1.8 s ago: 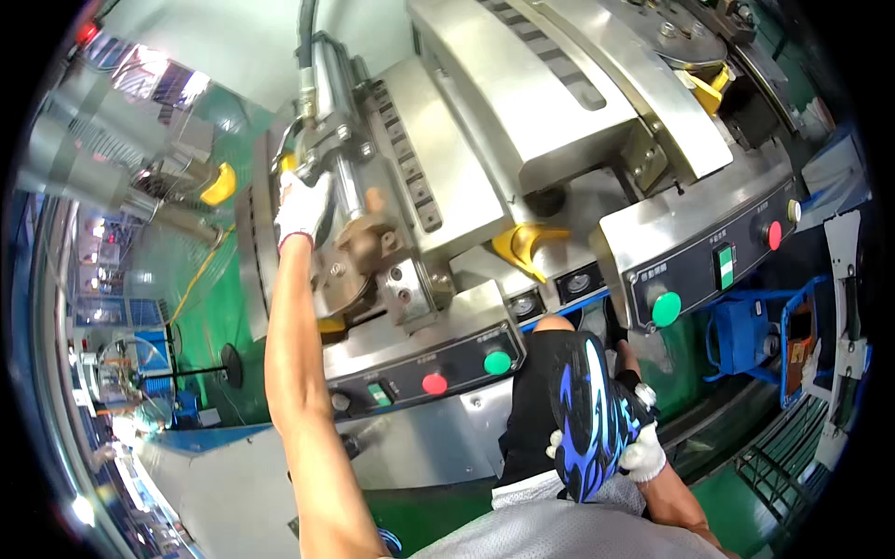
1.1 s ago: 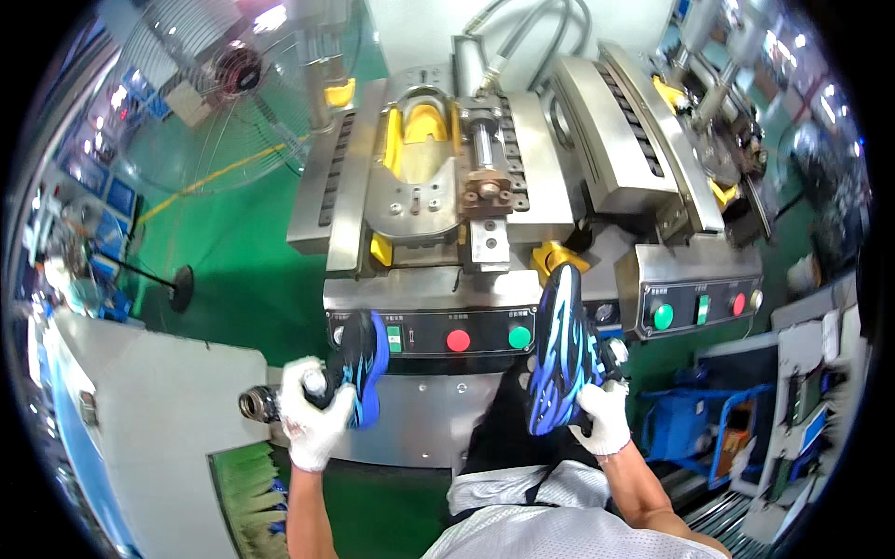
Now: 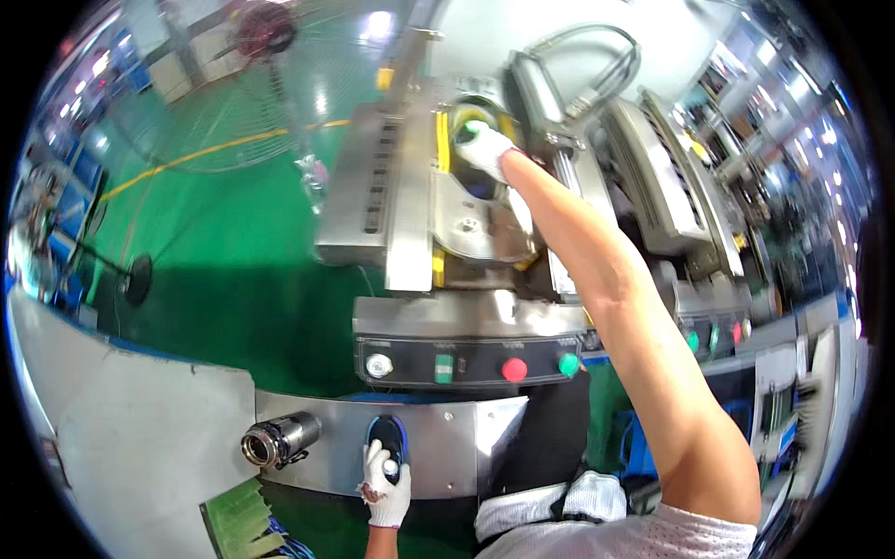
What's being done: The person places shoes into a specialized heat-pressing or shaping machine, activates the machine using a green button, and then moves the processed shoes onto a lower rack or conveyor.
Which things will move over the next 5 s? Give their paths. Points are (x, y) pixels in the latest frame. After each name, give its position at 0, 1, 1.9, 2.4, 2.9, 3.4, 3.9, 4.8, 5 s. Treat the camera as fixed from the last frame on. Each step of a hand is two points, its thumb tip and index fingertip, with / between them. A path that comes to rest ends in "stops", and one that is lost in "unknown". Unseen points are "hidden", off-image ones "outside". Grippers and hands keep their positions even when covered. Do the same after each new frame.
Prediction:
black and blue sneaker: (386, 444) (652, 413) hidden hidden hidden hidden (796, 395) stops
black and blue sneaker: hidden hidden hidden outside outside (389, 552) (617, 443) (646, 431) (656, 426)
black and blue sneaker: hidden hidden hidden hidden hidden hidden (733, 229) (667, 188) (706, 198)
left hand: (405, 468)/(386, 455) (652, 445)/(655, 415) (576, 458)/(573, 442) (377, 545)/(363, 539) outside (382, 553)/(368, 550) (593, 460)/(604, 436) (675, 176)/(672, 171) (711, 183)/(712, 175)
right hand: (455, 143)/(462, 142) (608, 477)/(650, 434) unknown

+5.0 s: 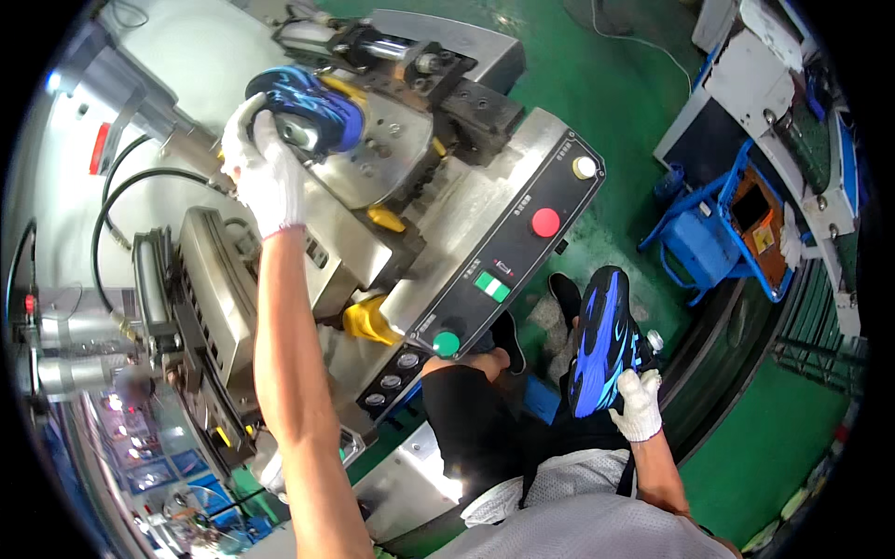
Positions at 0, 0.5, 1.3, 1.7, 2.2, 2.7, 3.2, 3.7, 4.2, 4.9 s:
black and blue sneaker: hidden hidden hidden hidden hidden hidden hidden hidden (195, 375) (252, 447)
black and blue sneaker: (607, 342) (343, 118) (317, 117) (317, 117) (317, 117) hidden hidden hidden hidden hidden
black and blue sneaker: (305, 112) (434, 453) (427, 454) (445, 470) (817, 391) hidden hidden hidden hidden hidden
black and blue sneaker: outside outside outside outside outside outside outside outside (408, 540) (496, 447)
left hand: (264, 120)/(262, 104) (461, 459)/(459, 446) (454, 453)/(453, 445) (448, 435)/(443, 421) (714, 489)/(752, 486) (559, 456)/(558, 436) (435, 552)/(432, 551) (450, 557)/outside (428, 533)/(403, 521) (232, 339)/(210, 339)
right hand: (610, 383)/(627, 364) (357, 127)/(412, 83) (350, 279)/(328, 222) (440, 385)/(435, 321) (741, 418)/(797, 376) unknown

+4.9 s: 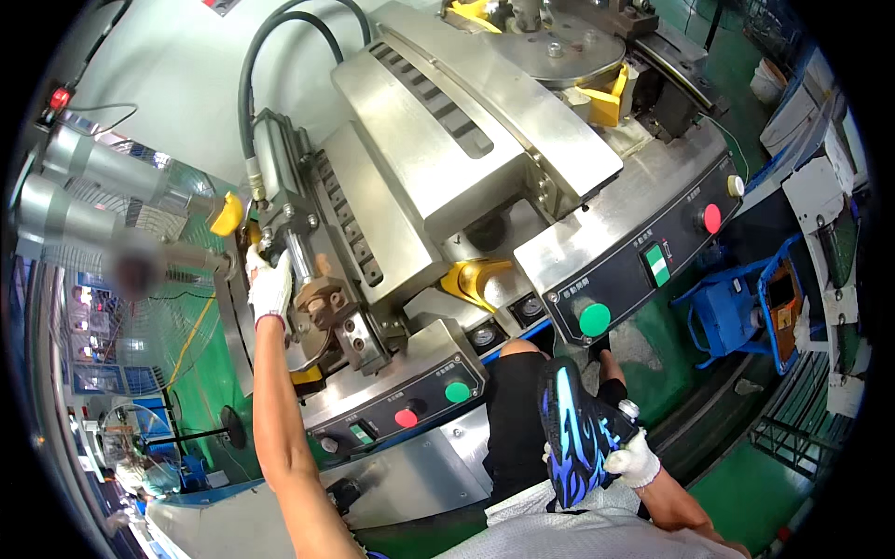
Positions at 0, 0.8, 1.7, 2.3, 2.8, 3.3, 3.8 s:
black and blue sneaker: (276, 390) (336, 491) (407, 483) (423, 482) (553, 470) (852, 242) hidden
black and blue sneaker: (580, 433) (432, 415) (296, 238) (266, 262) hidden hidden hidden
left hand: (276, 257)/(247, 249) (345, 503)/(302, 488) (433, 495)/(408, 487) (439, 483)/(411, 473) (531, 463)/(530, 450) (655, 437)/(677, 404) (592, 435)/(582, 409)
right hand: (595, 466)/(583, 419) (470, 437)/(464, 389) (284, 241)/(293, 203) (475, 399)/(449, 367) (530, 494)/(552, 436) (847, 242)/(846, 265) unknown

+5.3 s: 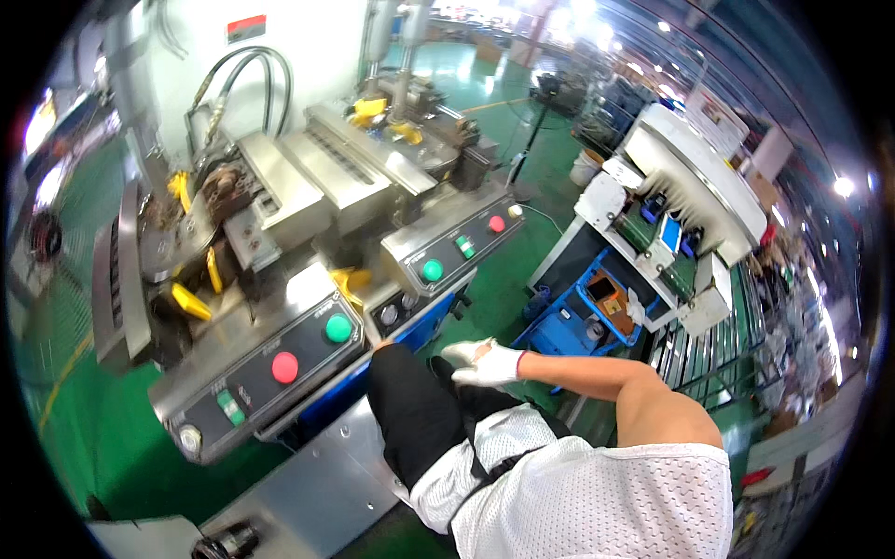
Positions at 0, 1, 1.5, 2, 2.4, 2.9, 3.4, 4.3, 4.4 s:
black and blue sneaker: hidden (417, 135) (382, 149) (455, 191) (395, 388) (393, 380) (413, 379) (684, 275) (675, 275)
black and blue sneaker: hidden (507, 344) (502, 382) (507, 244) (377, 141) (368, 137) (399, 138) hidden hidden
left hand: (360, 495)/(326, 487) (394, 174)/(381, 144) (370, 138)/(371, 132) (425, 215)/(420, 198) (399, 411)/(405, 399) (387, 406)/(391, 394) (385, 388)/(385, 375) (537, 386)/(543, 366) (529, 388)/(532, 369)
right hand: (452, 379)/(442, 353) (519, 383)/(521, 372) (520, 433)/(518, 406) (512, 268)/(513, 264) (382, 142)/(397, 141) (368, 162)/(378, 149) (403, 326)/(406, 271) (673, 270)/(689, 281) (673, 266)/(688, 276)

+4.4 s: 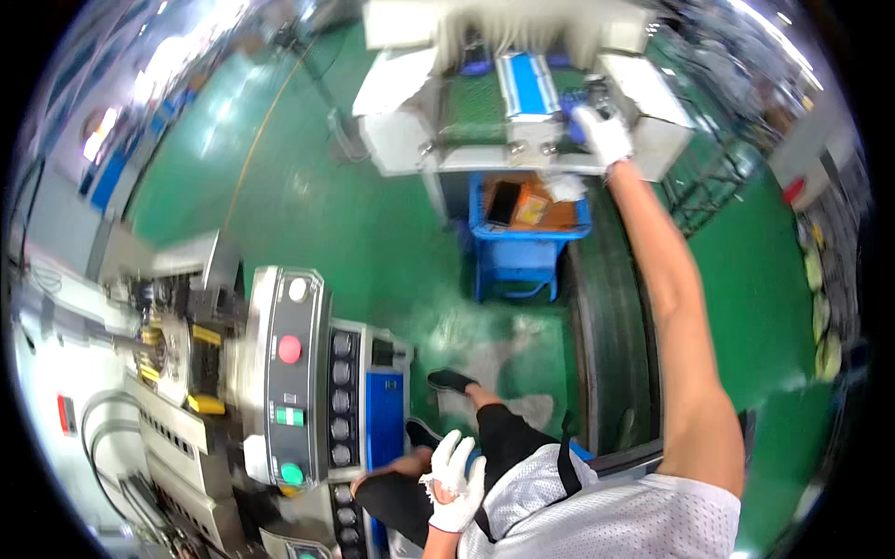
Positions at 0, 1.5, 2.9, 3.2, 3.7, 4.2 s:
black and blue sneaker: hidden (189, 539) outside outside outside outside
black and blue sneaker: hidden outside (278, 554) outside (196, 514) outside
left hand: (483, 459)/(470, 442) outside outside outside outside outside
right hand: (575, 111)/(605, 104) outside (319, 556)/(313, 523) outside/(234, 556) (199, 516)/(191, 499) outside

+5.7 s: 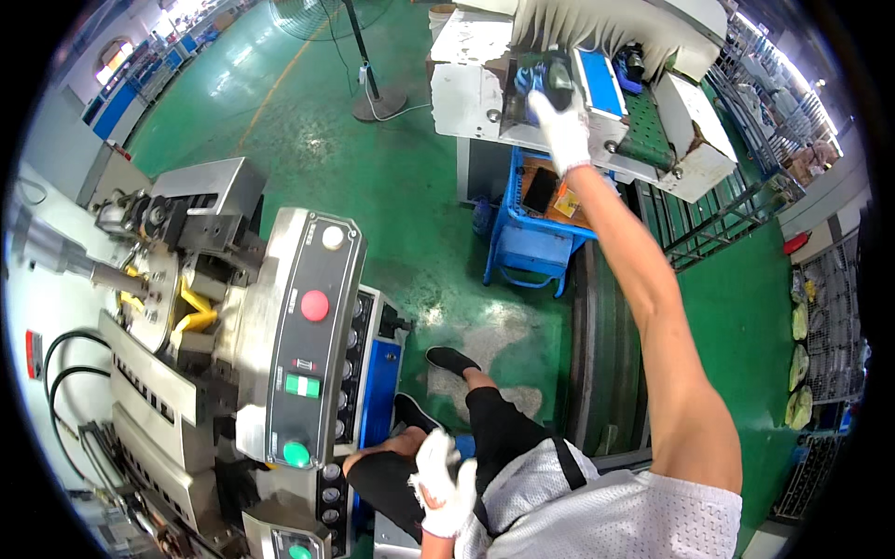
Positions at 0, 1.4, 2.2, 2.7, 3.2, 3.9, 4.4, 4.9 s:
black and blue sneaker: (545, 84) hidden hidden hidden (486, 181) hidden hidden hidden
black and blue sneaker: hidden hidden hidden hidden (181, 302) (181, 302) (164, 298) (404, 503)
black and blue sneaker: hidden outside outside outside (389, 552) (431, 375) (443, 372) (204, 294)
left hand: (471, 463)/(446, 438) outside outside outside (359, 548)/(344, 555) (177, 305)/(155, 298) (139, 303)/(127, 292) (413, 524)/(407, 514)
right hand: (531, 90)/(572, 84) (389, 531)/(360, 523) (384, 501)/(356, 492) outside outside/(368, 526) (448, 404)/(429, 380) (463, 403)/(447, 370) (212, 306)/(221, 270)

